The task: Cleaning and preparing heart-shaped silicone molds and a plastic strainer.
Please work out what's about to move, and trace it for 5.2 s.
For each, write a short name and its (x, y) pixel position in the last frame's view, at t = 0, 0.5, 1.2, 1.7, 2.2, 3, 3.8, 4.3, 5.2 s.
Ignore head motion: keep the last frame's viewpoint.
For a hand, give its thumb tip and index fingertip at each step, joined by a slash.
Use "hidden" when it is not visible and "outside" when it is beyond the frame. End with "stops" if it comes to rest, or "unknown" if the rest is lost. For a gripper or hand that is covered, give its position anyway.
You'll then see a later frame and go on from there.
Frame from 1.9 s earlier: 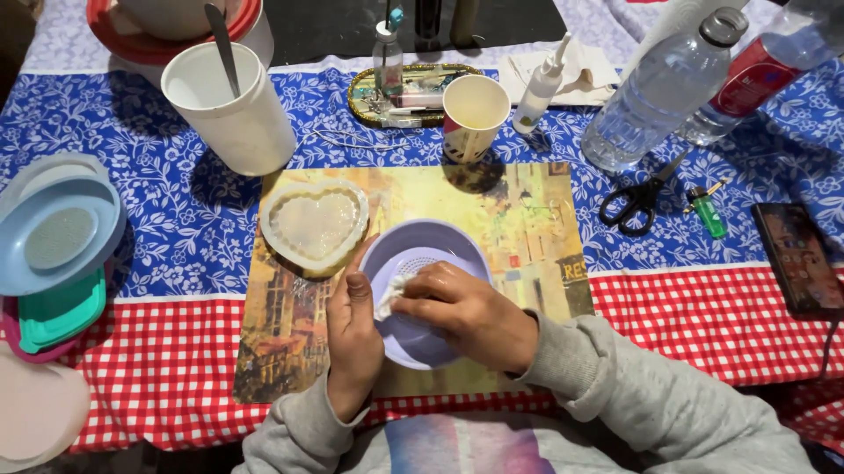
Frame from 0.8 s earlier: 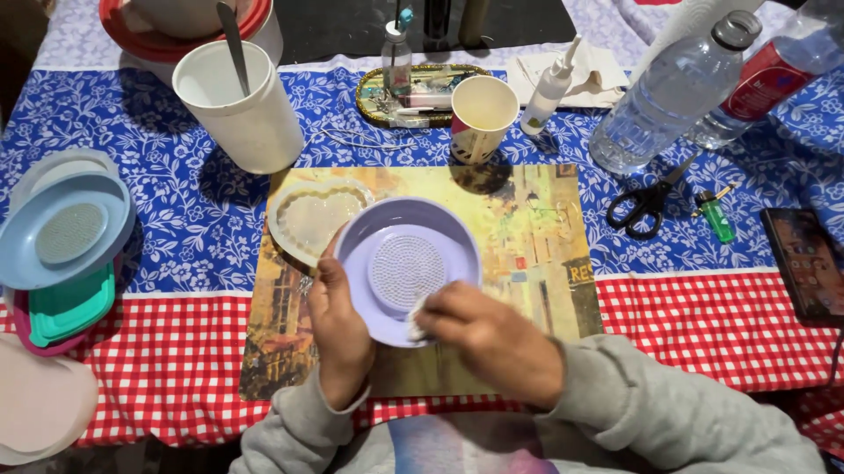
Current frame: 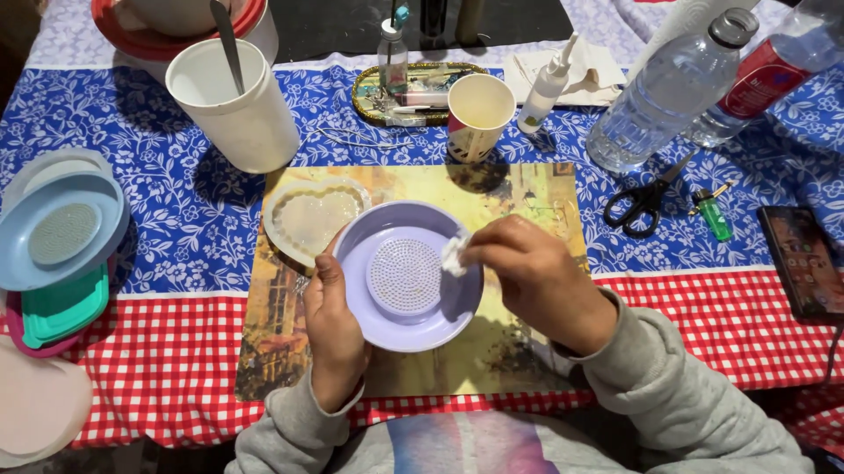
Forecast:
round lavender plastic strainer: (407, 276) (409, 270) (411, 272) (419, 278) (426, 280) (424, 286) (432, 293) (444, 298) (430, 272)
crumpled white tissue: (455, 255) (425, 305) (413, 291) (417, 297) (406, 291) (411, 266) (397, 303) (414, 314) (393, 297)
left hand: (319, 254)/(358, 224) (329, 255)/(356, 220) (331, 260)/(357, 221) (343, 263)/(375, 227) (357, 268)/(381, 230) (349, 263)/(379, 229) (360, 262)/(398, 234) (368, 264)/(403, 236) (356, 275)/(373, 228)
right hand: (495, 269)/(462, 261) (459, 324)/(428, 311) (469, 306)/(426, 293) (445, 296)/(431, 267) (431, 315)/(405, 291) (439, 321)/(406, 281) (444, 313)/(416, 293) (452, 347)/(415, 333) (426, 339)/(396, 305)

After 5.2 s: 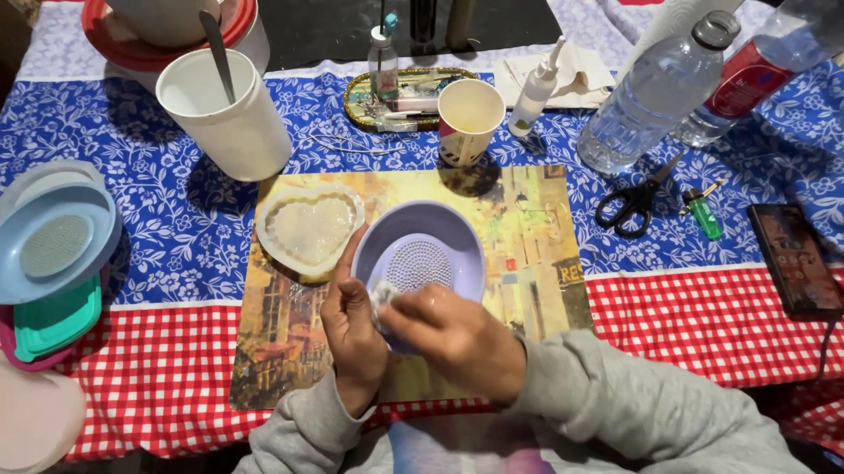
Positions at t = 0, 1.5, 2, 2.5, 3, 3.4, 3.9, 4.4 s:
round lavender plastic strainer: (419, 274) (393, 276) (411, 286) (404, 273) (418, 281) (420, 282) (410, 278) (437, 299)
crumpled white tissue: (384, 300) (502, 249) (474, 252) (433, 331) (419, 286) (447, 264) (537, 222) (482, 102)
left hand: (346, 279)/(363, 232) (295, 260)/(341, 220) (324, 259)/(366, 228) (340, 281)/(345, 232) (367, 281)/(374, 236) (352, 272)/(375, 234) (323, 262)/(360, 226) (368, 261)/(401, 247)
right hand: (417, 340)/(386, 308) (504, 266)/(486, 251) (503, 256)/(479, 245) (465, 343)/(430, 318) (438, 292)/(416, 278) (463, 270)/(445, 252) (534, 222)/(529, 214) (494, 101)/(477, 90)

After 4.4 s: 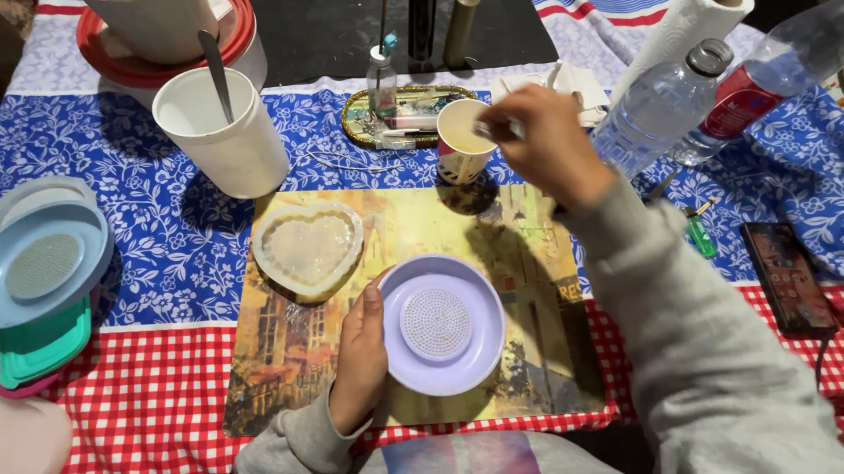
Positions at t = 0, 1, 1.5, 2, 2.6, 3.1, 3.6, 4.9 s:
round lavender plastic strainer: (439, 325) (436, 324) (436, 323) (435, 320) (428, 310) (438, 319) (456, 310) (426, 279)
crumpled white tissue: (485, 129) (473, 137) (481, 126) (474, 129) (454, 304) (435, 308) (446, 315) (448, 276)
left hand: (370, 287)/(403, 271) (362, 288)/(398, 270) (361, 286)/(400, 269) (362, 286)/(400, 269) (352, 289)/(385, 255) (367, 284)/(403, 252) (403, 255)/(438, 240) (352, 254)/(383, 224)
right hand: (497, 129)/(481, 118) (475, 135)/(462, 128) (478, 128)/(470, 119) (475, 131)/(462, 121) (466, 301)/(445, 294) (454, 314)/(428, 300) (460, 315)/(429, 303) (464, 285)/(442, 267)

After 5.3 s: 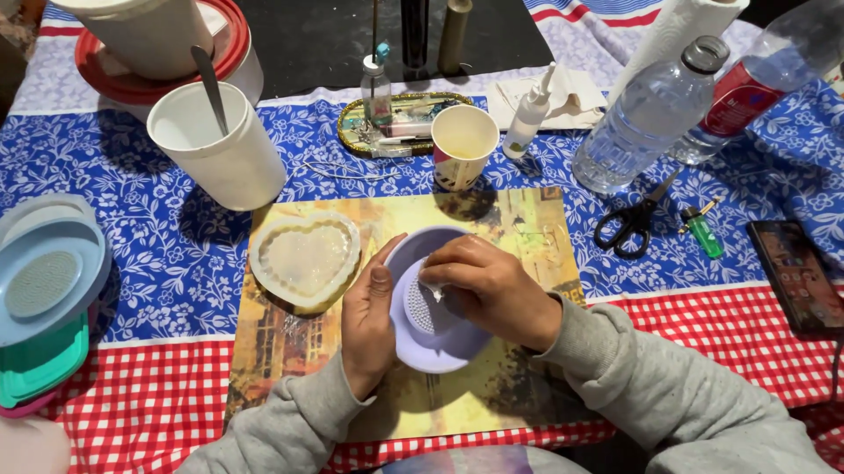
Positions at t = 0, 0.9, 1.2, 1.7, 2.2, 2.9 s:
round lavender plastic strainer: (438, 299) (429, 292) (419, 282) (412, 279) (412, 274) (420, 283)
crumpled white tissue: (435, 290) (437, 265) (442, 272) (441, 307) (439, 307) (443, 290)
left hand: (379, 267)/(406, 238) (358, 259)/(395, 232) (342, 252)/(382, 227) (328, 246)/(372, 222) (329, 246)/(369, 221) (352, 252)/(384, 224)
right hand: (447, 296)/(425, 277) (452, 282)/(432, 260) (458, 278)/(436, 262) (460, 312)/(431, 293) (455, 308)/(428, 293) (462, 296)/(439, 283)

